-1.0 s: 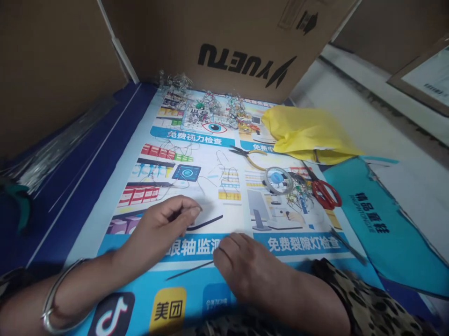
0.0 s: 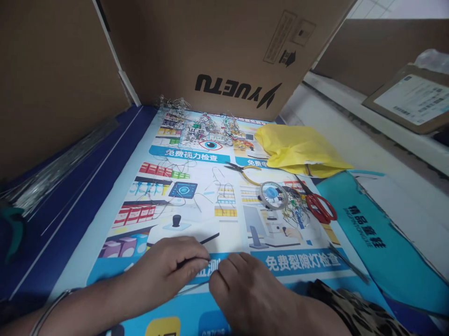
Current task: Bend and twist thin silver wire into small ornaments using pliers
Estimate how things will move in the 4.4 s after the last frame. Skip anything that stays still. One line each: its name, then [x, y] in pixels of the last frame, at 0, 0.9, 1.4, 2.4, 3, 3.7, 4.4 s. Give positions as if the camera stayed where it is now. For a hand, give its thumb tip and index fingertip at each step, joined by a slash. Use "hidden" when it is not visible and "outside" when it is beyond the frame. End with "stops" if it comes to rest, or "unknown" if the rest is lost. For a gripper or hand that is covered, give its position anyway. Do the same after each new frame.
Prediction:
thin silver wire piece: [204, 246] [211, 269] [209, 265] [207, 261] hidden hidden [208, 220]
left hand: [207, 261]/[209, 271] [197, 275]/[194, 291] [190, 270]/[196, 276] [185, 269]/[199, 268] [183, 259]/[198, 257] [183, 248]/[191, 248] [188, 231]/[198, 232]
right hand: [221, 288]/[222, 296] [227, 273]/[226, 279] [220, 275]/[216, 274] [219, 272]/[214, 268] [218, 263]/[212, 258] [213, 246]/[208, 244] [221, 228]/[217, 234]

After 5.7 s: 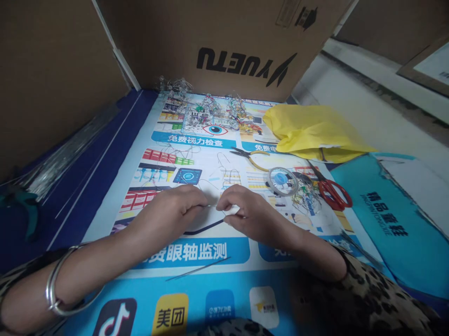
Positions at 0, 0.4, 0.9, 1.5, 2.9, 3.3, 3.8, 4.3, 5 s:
thin silver wire piece: [213, 204] [213, 203] [213, 199] [212, 199] [213, 201] [218, 203] [221, 209] [224, 218] [225, 219]
left hand: [199, 205]/[208, 210] [201, 207]/[208, 210] [208, 205]/[207, 205] [210, 203]/[211, 203] [212, 206]/[209, 208] [214, 208]/[213, 205] [219, 216]/[217, 216] [216, 225]/[218, 229] [216, 228]/[219, 231]
right hand: [231, 217]/[220, 212] [230, 215]/[221, 209] [220, 213]/[219, 203] [215, 212]/[221, 201] [216, 213]/[219, 203] [237, 180]/[238, 177] [244, 164]/[244, 158] [242, 170]/[234, 163] [247, 164]/[235, 155]

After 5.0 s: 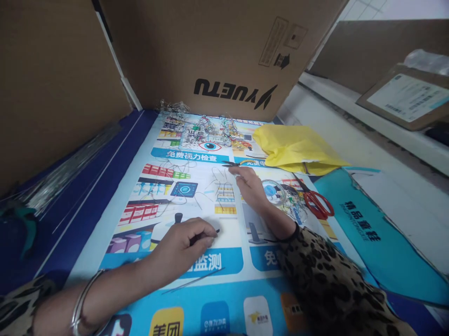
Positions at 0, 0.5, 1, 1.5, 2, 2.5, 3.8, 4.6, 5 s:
thin silver wire piece: [219, 230] [219, 231] [218, 230] [218, 231] [218, 231] [217, 230] [212, 216] [211, 212] [211, 211]
left hand: [210, 238]/[214, 242] [210, 239]/[215, 245] [210, 239]/[214, 245] [210, 240]/[214, 246] [211, 239]/[215, 247] [210, 239]/[216, 244] [209, 240]/[216, 227] [204, 235]/[209, 223] [204, 234]/[210, 223]
right hand: [239, 177]/[228, 169] [231, 180]/[220, 171] [240, 181]/[230, 175] [239, 182]/[227, 175] [237, 191]/[225, 187] [236, 192]/[222, 188] [220, 219]/[209, 208] [222, 223]/[212, 213] [220, 229]/[211, 218]

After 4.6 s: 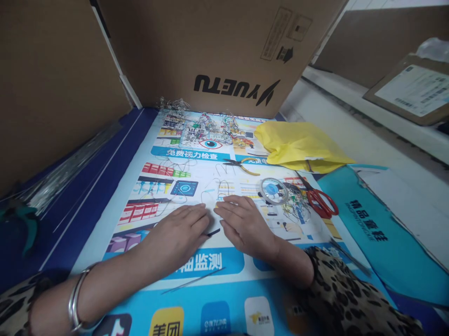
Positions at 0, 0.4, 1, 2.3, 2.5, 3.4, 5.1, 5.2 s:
thin silver wire piece: [211, 211] [212, 211] [223, 202] [222, 209] [222, 210] [209, 208] [198, 207] [198, 207]
left hand: [205, 234]/[210, 222] [204, 233]/[211, 223] [212, 229]/[219, 211] [211, 239]/[222, 221] [212, 241]/[223, 223] [192, 229]/[208, 220] [192, 294]/[199, 279] [193, 291]/[197, 283]
right hand: [222, 222]/[213, 212] [221, 228]/[211, 217] [238, 212]/[229, 205] [233, 219]/[225, 210] [231, 218]/[223, 207] [237, 217]/[228, 213] [232, 215]/[233, 218] [232, 215]/[233, 218]

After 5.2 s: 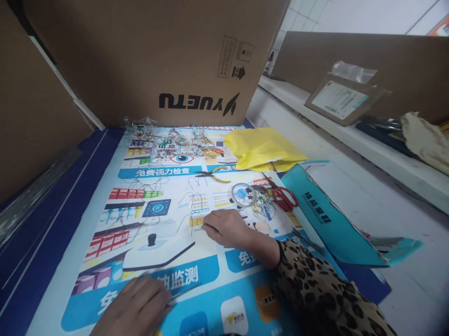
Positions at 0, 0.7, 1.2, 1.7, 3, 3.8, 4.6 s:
yellow-handled pliers: [214, 175] [215, 173] [219, 173] [218, 172] [168, 203] [170, 207] [218, 207]
thin silver wire piece: [172, 224] [172, 224] hidden hidden [148, 230] [146, 232] [158, 234]
left hand: [166, 310]/[173, 300] [153, 317]/[167, 313] [155, 280]/[164, 246] [157, 250]/[157, 210] [115, 222]/[129, 214] [123, 224]/[127, 219] [145, 234]/[144, 208]
right hand: [206, 226]/[208, 227] [217, 179]/[215, 169] [217, 174]/[215, 171] [217, 173]/[214, 171] [171, 201]/[170, 202] [175, 206]/[173, 206] [212, 209]/[219, 205]

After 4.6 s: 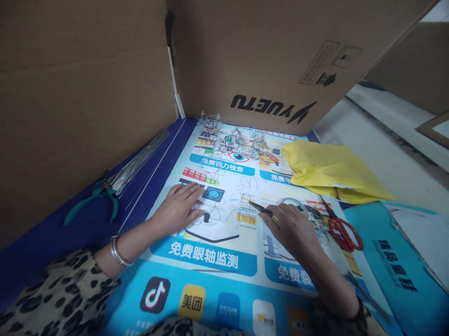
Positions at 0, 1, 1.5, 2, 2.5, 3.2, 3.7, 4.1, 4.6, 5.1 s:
yellow-handled pliers: [269, 214] [258, 219] [265, 220] [266, 217] [252, 212] [248, 211] [247, 215] [246, 215] [245, 216] [251, 213]
thin silver wire piece: [212, 216] [232, 213] [245, 210] [249, 209] [241, 217] [234, 210] [234, 213] [234, 214] [235, 214] [232, 201]
left hand: [204, 212]/[206, 191] [222, 213]/[223, 209] [237, 210]/[230, 210] [239, 211]/[235, 212] [236, 217]/[235, 221] [229, 211]/[223, 218] [230, 211]/[228, 216] [230, 211]/[227, 218] [232, 212]/[228, 219] [222, 198]/[223, 204]
right hand: [263, 214]/[268, 212] [258, 223]/[260, 217] [263, 222]/[262, 216] [260, 221]/[262, 220] [244, 218]/[242, 224] [238, 212]/[236, 214] [235, 216]/[235, 218] [235, 218]/[234, 221] [234, 218]/[234, 221] [241, 214]/[237, 213]

